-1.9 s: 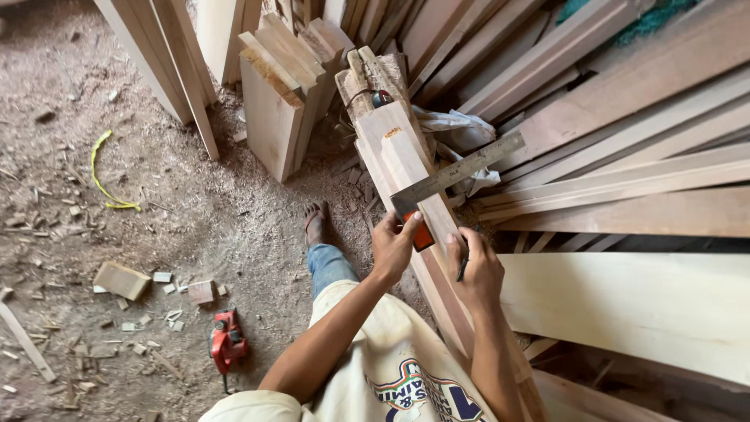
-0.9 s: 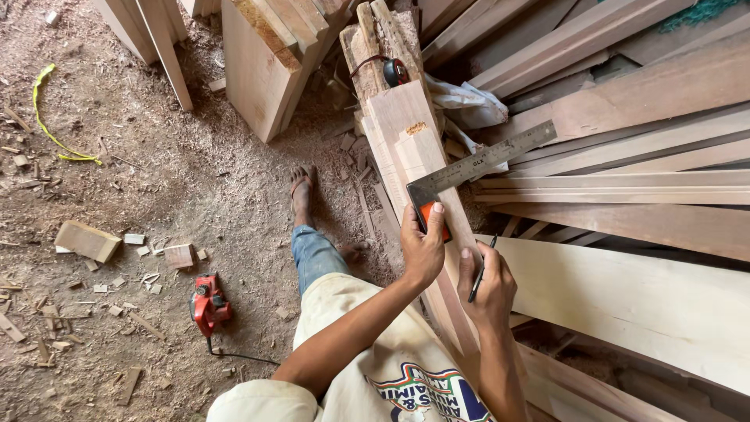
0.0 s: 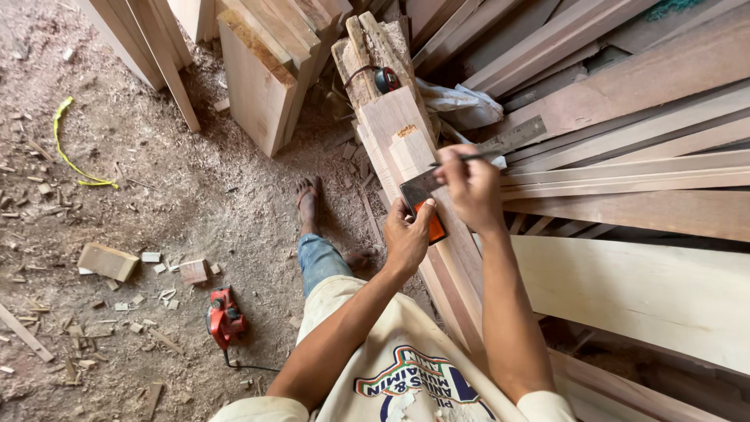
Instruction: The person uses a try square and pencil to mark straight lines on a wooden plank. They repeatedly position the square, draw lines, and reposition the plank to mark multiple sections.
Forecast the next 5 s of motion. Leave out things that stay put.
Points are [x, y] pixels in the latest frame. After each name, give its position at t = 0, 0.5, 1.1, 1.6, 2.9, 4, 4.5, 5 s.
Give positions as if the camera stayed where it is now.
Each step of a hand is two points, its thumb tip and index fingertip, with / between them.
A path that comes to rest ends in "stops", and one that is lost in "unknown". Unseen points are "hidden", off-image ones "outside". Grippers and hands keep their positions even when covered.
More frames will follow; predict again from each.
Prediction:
steel try square with orange handle: [429, 184] [450, 172] [504, 238] [522, 321] [538, 327] [550, 336] [546, 332] outside
black pencil: [466, 158] [499, 163] [511, 327] [480, 365] [492, 367] [520, 419] [492, 380] outside
short narrow wooden plank: [455, 234] [455, 234] [455, 234] [485, 276] [469, 261] [476, 258] [462, 250] [451, 257]
left hand: [430, 202]/[426, 202] [429, 201]/[424, 203] [480, 300]/[480, 285] [467, 348]/[493, 353] [469, 338]/[506, 337] [477, 338]/[517, 347] [469, 333]/[512, 340] [442, 248]/[465, 244]
right hand: [449, 157]/[442, 162] [477, 162]/[475, 170] [502, 319]/[488, 308] [479, 345]/[467, 336] [497, 350]/[477, 343] [537, 400]/[525, 391] [493, 364]/[485, 355] outside

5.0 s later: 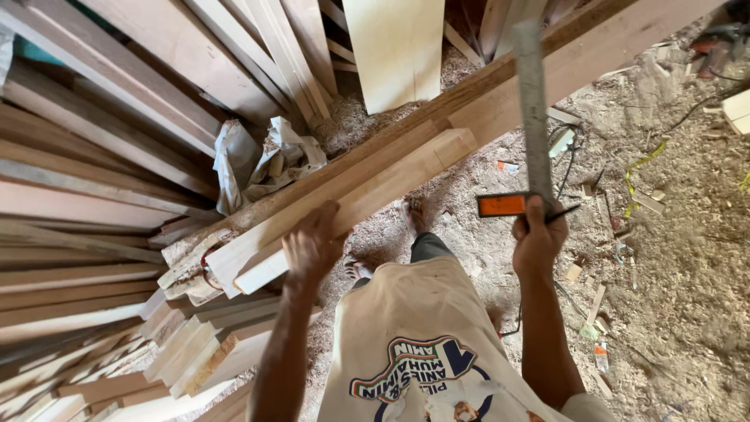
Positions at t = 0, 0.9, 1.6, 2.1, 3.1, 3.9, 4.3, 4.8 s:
steel try square with orange handle: [537, 147] [475, 206] [428, 166] [434, 150] [433, 148] [366, 131] [261, 165] [179, 131]
black pencil: [560, 213] [482, 216] [496, 135] [503, 127] [464, 151] [415, 102] [323, 117] [305, 152]
left hand: [343, 224]/[335, 203] [429, 217]/[434, 204] [410, 141]/[391, 118] [420, 133]/[403, 114] [420, 131]/[405, 110] [372, 127]/[352, 127] [305, 161]/[288, 157] [294, 180]/[290, 186]
right hand: [532, 199]/[530, 206] [477, 224]/[458, 221] [496, 125]/[479, 136] [508, 116]/[489, 132] [458, 151]/[454, 144] [395, 99]/[392, 99] [322, 125]/[316, 114] [307, 154]/[313, 152]

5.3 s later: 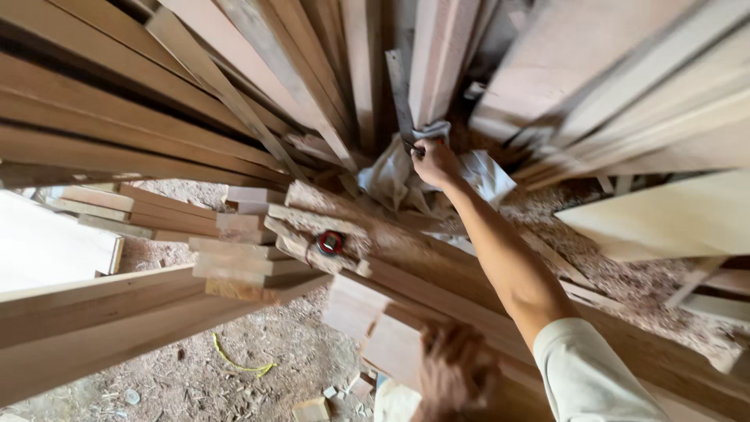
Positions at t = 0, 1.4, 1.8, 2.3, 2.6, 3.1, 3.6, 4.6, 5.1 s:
steel try square with orange handle: [404, 117] outside outside outside [393, 411] [386, 407] [383, 414] [378, 421] [367, 412]
black pencil: [415, 149] outside outside [497, 348] [496, 348] [493, 349] [496, 347] [515, 302] [529, 270]
short narrow wooden plank: [492, 381] [503, 413] stops
left hand: [492, 361]/[482, 341] [490, 378]/[519, 373] outside [482, 374]/[472, 348] [481, 368]/[471, 339] [480, 367]/[470, 340] [478, 363]/[469, 336] stops
right hand: [411, 153]/[415, 148] outside/[559, 419] [527, 404]/[524, 390] [482, 351]/[474, 336] [482, 349]/[469, 331] [487, 352]/[469, 326] [489, 347]/[472, 330] outside/[374, 418] [509, 270]/[515, 280]

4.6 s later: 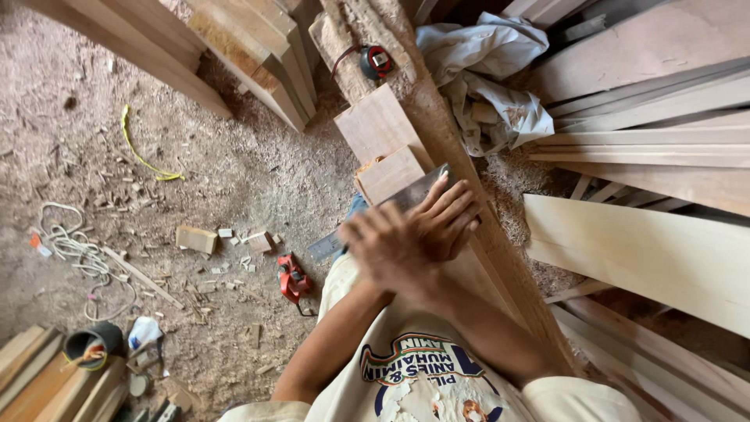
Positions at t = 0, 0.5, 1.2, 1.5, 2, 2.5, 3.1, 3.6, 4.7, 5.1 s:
steel try square with orange handle: [404, 199] [403, 199] [550, 283] outside outside outside [361, 335] [346, 343] [392, 216] [411, 178]
black pencil: [556, 185] [610, 154] [547, 356] [528, 418] outside outside [358, 372] [332, 390] [421, 300] [450, 294]
short narrow wooden plank: [459, 272] [459, 272] [459, 272] [459, 272] [444, 280] [285, 337] [226, 217] [209, 106] [235, 111] [235, 111]
left hand: [468, 228]/[475, 209] [482, 225]/[490, 203] [577, 373]/[590, 363] outside [478, 331]/[525, 348] [317, 340]/[347, 307] [228, 222]/[226, 204] [212, 114]/[205, 85] [353, 233]/[359, 227] [384, 213]/[389, 209]
right hand: [350, 231]/[354, 222] [596, 144]/[583, 161] [542, 328]/[544, 309] [537, 407]/[531, 403] outside outside [341, 345]/[347, 365] [324, 355]/[327, 371] [404, 295]/[425, 281] [445, 287]/[445, 277]

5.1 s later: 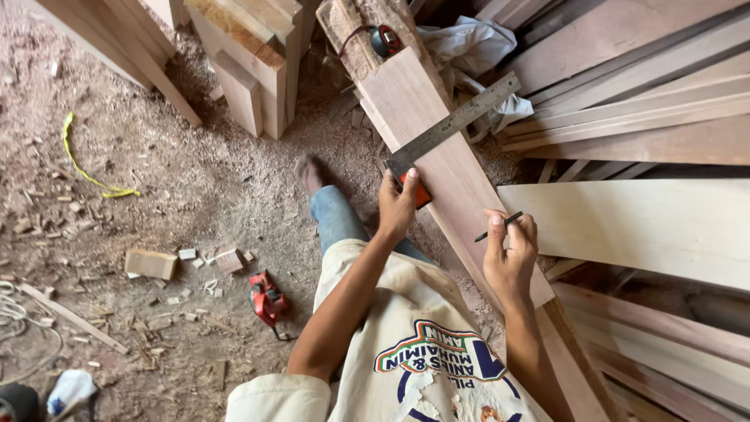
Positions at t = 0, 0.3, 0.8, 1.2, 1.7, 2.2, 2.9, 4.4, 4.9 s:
steel try square with orange handle: [436, 135] [437, 133] [437, 131] [437, 130] [453, 120] [437, 135] [422, 115] stops
black pencil: [498, 226] [499, 206] [498, 188] [476, 153] [425, 129] [392, 151] [475, 154] [464, 139] [455, 56]
left hand: [412, 171]/[413, 171] [413, 170]/[414, 171] [413, 169]/[415, 170] [413, 168]/[415, 169] [415, 167]/[412, 165] [418, 176]/[411, 170] [402, 151]/[405, 158] [400, 145]/[399, 150] [402, 144]/[389, 149]
right hand: [494, 218]/[488, 214] [499, 197]/[489, 199] [482, 181]/[486, 185] [461, 149]/[460, 153] [412, 128]/[415, 134] [380, 152]/[382, 156] [484, 142]/[464, 150] [464, 125]/[450, 138] [429, 62]/[433, 79]

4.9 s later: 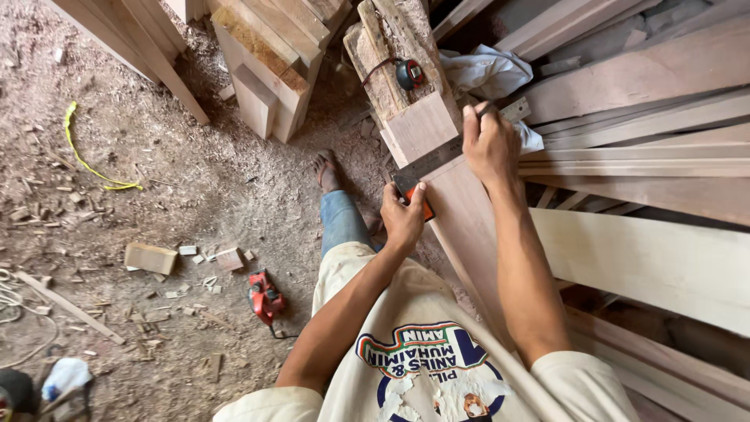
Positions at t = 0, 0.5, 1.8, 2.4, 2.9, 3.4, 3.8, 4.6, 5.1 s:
steel try square with orange handle: [439, 158] [436, 157] [516, 313] [533, 331] [535, 324] [534, 320] stops
black pencil: [482, 113] [503, 203] [478, 359] [492, 349] [495, 347] [495, 345] [497, 344] [494, 376] [492, 341]
left hand: [421, 185]/[407, 186] [416, 190]/[412, 184] [474, 355]/[489, 352] [478, 335]/[522, 341] [476, 331]/[512, 338] [474, 329]/[510, 335] [472, 326]/[508, 331] [466, 317]/[503, 326] [473, 322]/[506, 332]
right hand: [456, 115]/[457, 129] [491, 195]/[479, 196] [481, 353]/[471, 338] [495, 340]/[482, 332] [498, 335]/[485, 332] [496, 334]/[486, 329] [499, 340]/[487, 335] [503, 368]/[493, 367] [498, 329]/[485, 319]

